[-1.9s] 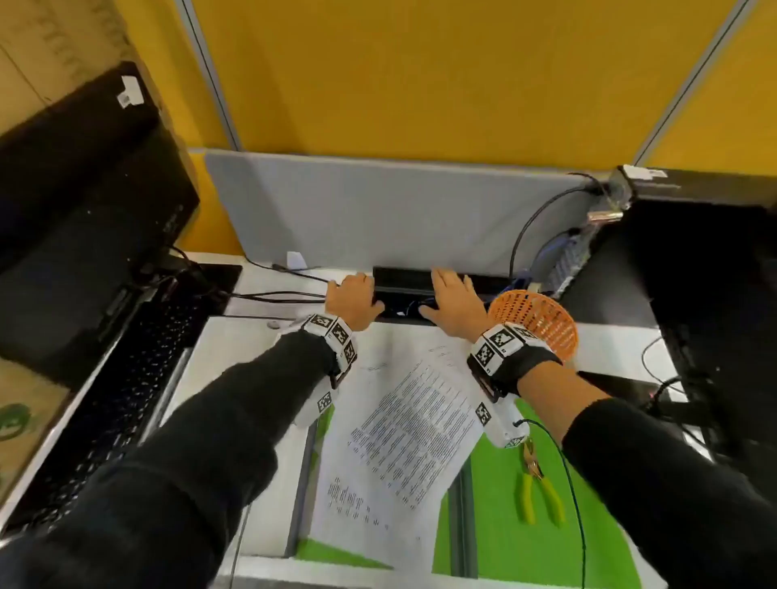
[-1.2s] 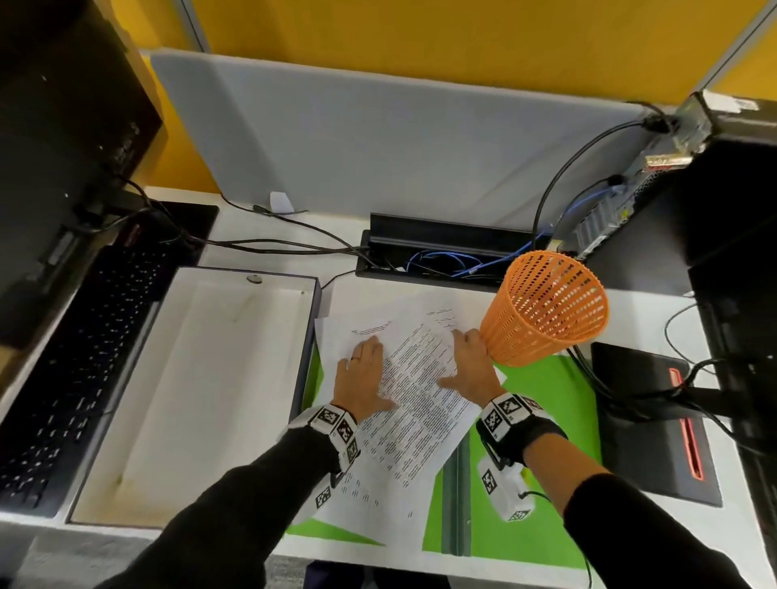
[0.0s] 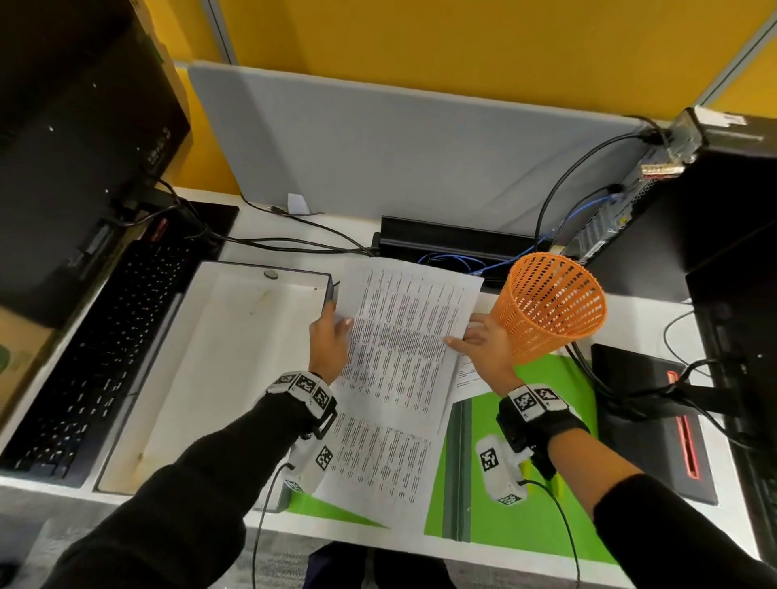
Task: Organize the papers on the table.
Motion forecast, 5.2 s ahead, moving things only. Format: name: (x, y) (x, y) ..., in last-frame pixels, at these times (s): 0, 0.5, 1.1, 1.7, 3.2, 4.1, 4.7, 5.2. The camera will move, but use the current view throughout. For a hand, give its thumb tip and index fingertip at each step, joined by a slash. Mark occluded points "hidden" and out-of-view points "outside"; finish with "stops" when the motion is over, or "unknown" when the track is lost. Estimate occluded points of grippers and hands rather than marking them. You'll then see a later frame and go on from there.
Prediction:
printed paper sheet: (398, 344) (405, 277) (404, 271) (375, 257) (380, 229) (390, 198) hidden hidden
printed paper sheet: (376, 455) (376, 455) (376, 455) (378, 439) (367, 360) (375, 310) (381, 298) (383, 291)
printed paper sheet: (469, 379) (469, 379) (431, 338) (397, 385) stops
left hand: (347, 319)/(348, 317) (356, 270)/(352, 267) (351, 284)/(350, 271) (336, 279)/(334, 261) (328, 290)/(333, 270) (343, 265)/(336, 244) (346, 290)/(337, 271) (350, 278)/(344, 255)
right hand: (446, 341)/(461, 320) (446, 282)/(451, 264) (440, 344)/(455, 328) (436, 394)/(457, 360) (447, 278)/(445, 271) (433, 271)/(444, 254) (438, 307)/(439, 287) (444, 299)/(441, 285)

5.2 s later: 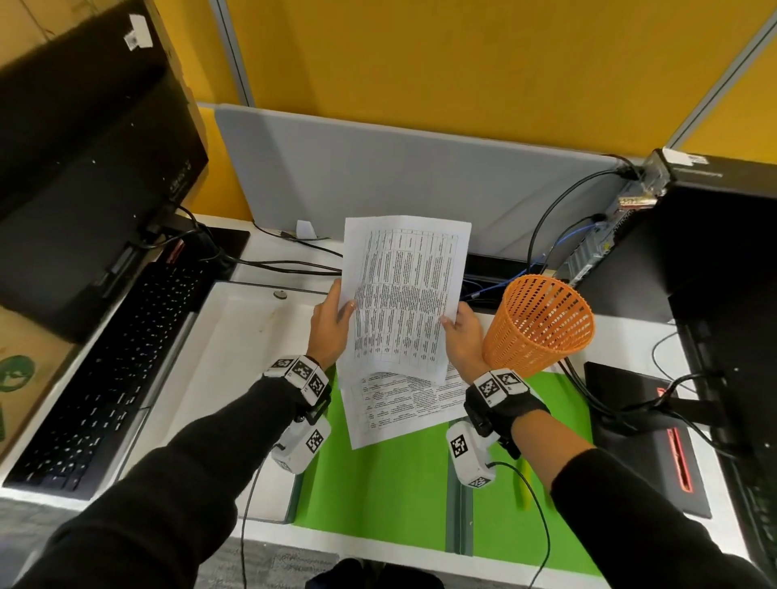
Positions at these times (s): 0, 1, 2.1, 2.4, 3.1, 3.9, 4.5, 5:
printed paper sheet: (401, 298) (401, 281) (386, 260) (365, 249) hidden hidden hidden hidden
printed paper sheet: (401, 401) (413, 387) (413, 368) (444, 347) (404, 314) (408, 318) (404, 301) (400, 298)
left hand: (358, 297)/(352, 275) (362, 285)/(362, 265) (349, 267)/(346, 250) (333, 260)/(329, 245) (362, 284)/(372, 269) (363, 301)/(363, 282) (354, 299)/(349, 281) (344, 307)/(340, 292)
right hand: (444, 318)/(442, 304) (460, 395)/(503, 404) (468, 336)/(463, 330) (498, 305)/(487, 297) (477, 279)/(475, 274) (462, 286)/(476, 282) (446, 313)/(459, 291) (452, 319)/(452, 305)

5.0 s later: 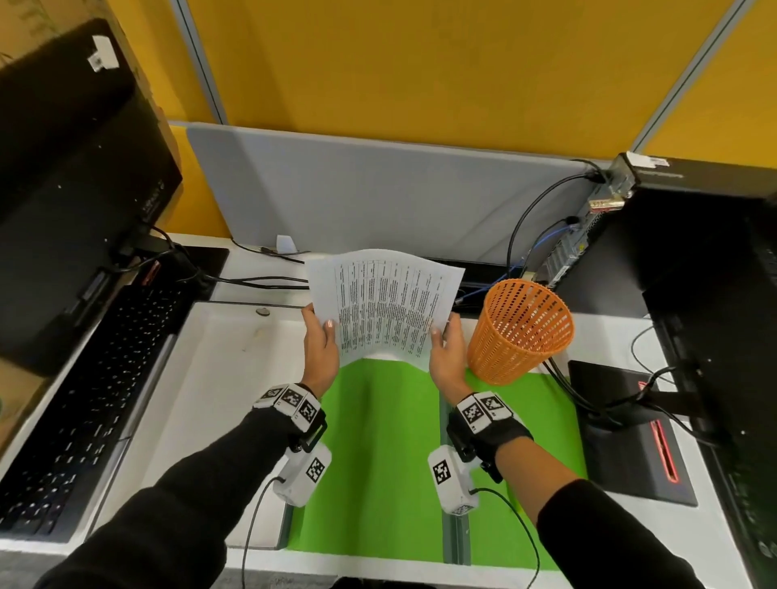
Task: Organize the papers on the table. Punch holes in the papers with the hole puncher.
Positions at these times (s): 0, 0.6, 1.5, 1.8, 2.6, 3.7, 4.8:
printed paper sheet: (384, 311) (386, 304) (392, 318) (398, 330) (379, 324) (381, 330) (377, 308)
hole puncher with yellow-green handles: hidden hidden hidden hidden (497, 420) (455, 360) (355, 461)
left hand: (328, 321)/(324, 306) (335, 318)/(332, 306) (350, 324)/(346, 305) (360, 334)/(357, 315) (342, 330)/(334, 310) (338, 348)/(337, 327) (337, 332)/(332, 313)
right hand: (436, 327)/(436, 313) (429, 320)/(431, 303) (441, 339)/(436, 333) (480, 418)/(482, 409) (481, 430)/(496, 432) (444, 348)/(439, 349) (354, 498)/(349, 487)

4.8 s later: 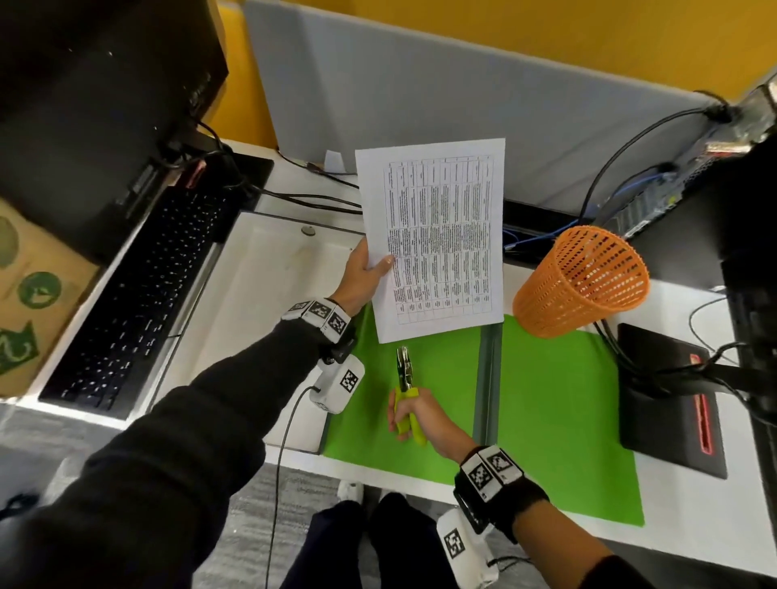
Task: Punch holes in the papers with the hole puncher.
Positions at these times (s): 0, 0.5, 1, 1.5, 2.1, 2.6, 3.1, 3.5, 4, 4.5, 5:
printed paper sheet: (435, 239) (441, 246) (434, 250) (430, 253) (440, 263) (442, 264) (438, 259) (436, 260) (431, 258) (425, 259) (420, 255)
hole puncher with yellow-green handles: (408, 386) (407, 379) (405, 378) (398, 379) (399, 385) (398, 386) (400, 384) (400, 384) (401, 382) (409, 381) (427, 377)
left hand: (391, 259)/(385, 239) (397, 264)/(392, 240) (392, 269)/(388, 247) (390, 273)/(387, 252) (400, 280)/(395, 256) (401, 281)/(397, 257) (397, 278)/(391, 255) (394, 277)/(390, 255) (390, 278)/(388, 257) (384, 277)/(383, 256) (378, 274)/(377, 252)
right hand: (395, 420)/(389, 410) (392, 410)/(390, 399) (394, 402)/(397, 405) (387, 406)/(393, 403) (395, 417)/(394, 413) (389, 416)/(386, 401) (387, 400)/(395, 351) (386, 394)/(394, 348) (388, 394)/(392, 354) (398, 391)/(406, 354) (416, 388)/(414, 387)

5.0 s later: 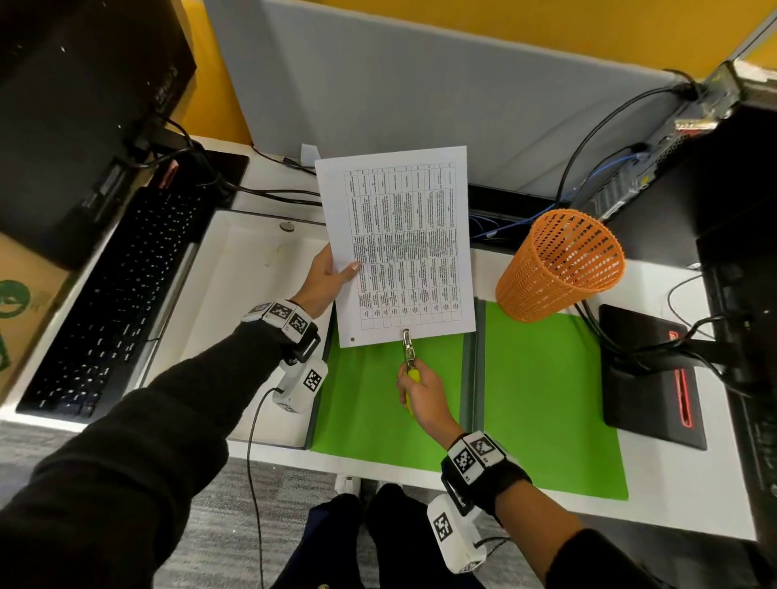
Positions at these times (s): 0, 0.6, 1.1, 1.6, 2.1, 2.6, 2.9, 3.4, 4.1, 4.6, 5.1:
printed paper sheet: (398, 245) (399, 249) (404, 249) (408, 249) (409, 248) (413, 242) (414, 244) (418, 250) (407, 235) (408, 227) (389, 224)
hole puncher with yellow-green handles: (412, 367) (409, 369) (411, 370) (413, 369) (413, 368) (417, 364) (416, 367) (419, 374) (415, 362) (420, 357) (439, 349)
left hand: (357, 267)/(355, 245) (359, 271)/(357, 249) (363, 271)/(361, 250) (367, 268)/(366, 248) (369, 267)/(368, 245) (373, 263)/(371, 242) (374, 263)/(373, 241) (375, 267)/(375, 244) (366, 257)/(363, 236) (367, 248)/(365, 226) (349, 247)/(347, 223)
right hand: (401, 379)/(398, 378) (399, 396)/(398, 385) (404, 399)/(405, 390) (403, 393)/(406, 388) (407, 394)/(405, 386) (407, 394)/(407, 383) (407, 392)/(404, 379) (412, 389)/(425, 341) (406, 370)/(413, 327) (410, 362)/(421, 330) (425, 359)/(425, 355)

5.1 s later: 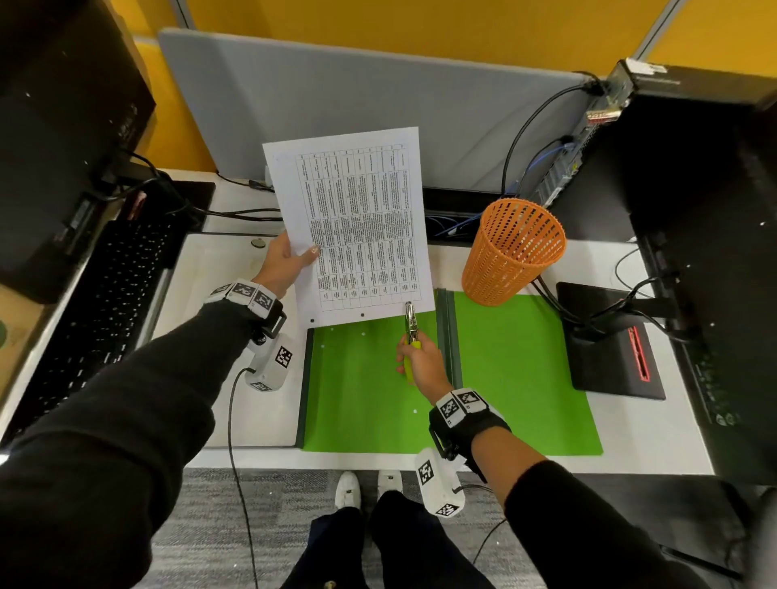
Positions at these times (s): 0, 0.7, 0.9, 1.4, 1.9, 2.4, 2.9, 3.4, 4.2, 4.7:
hole puncher with yellow-green handles: (414, 338) (420, 332) (420, 334) (420, 334) (422, 335) (421, 333) (422, 336) (417, 336) (426, 337) (513, 356)
right hand: (402, 349)/(401, 345) (406, 336)/(410, 332) (405, 338)/(410, 334) (406, 340)/(409, 337) (409, 339)/(411, 333) (409, 339)/(409, 335) (411, 341)/(409, 336) (408, 343)/(422, 316) (413, 339)/(419, 326) (503, 370)/(519, 364)

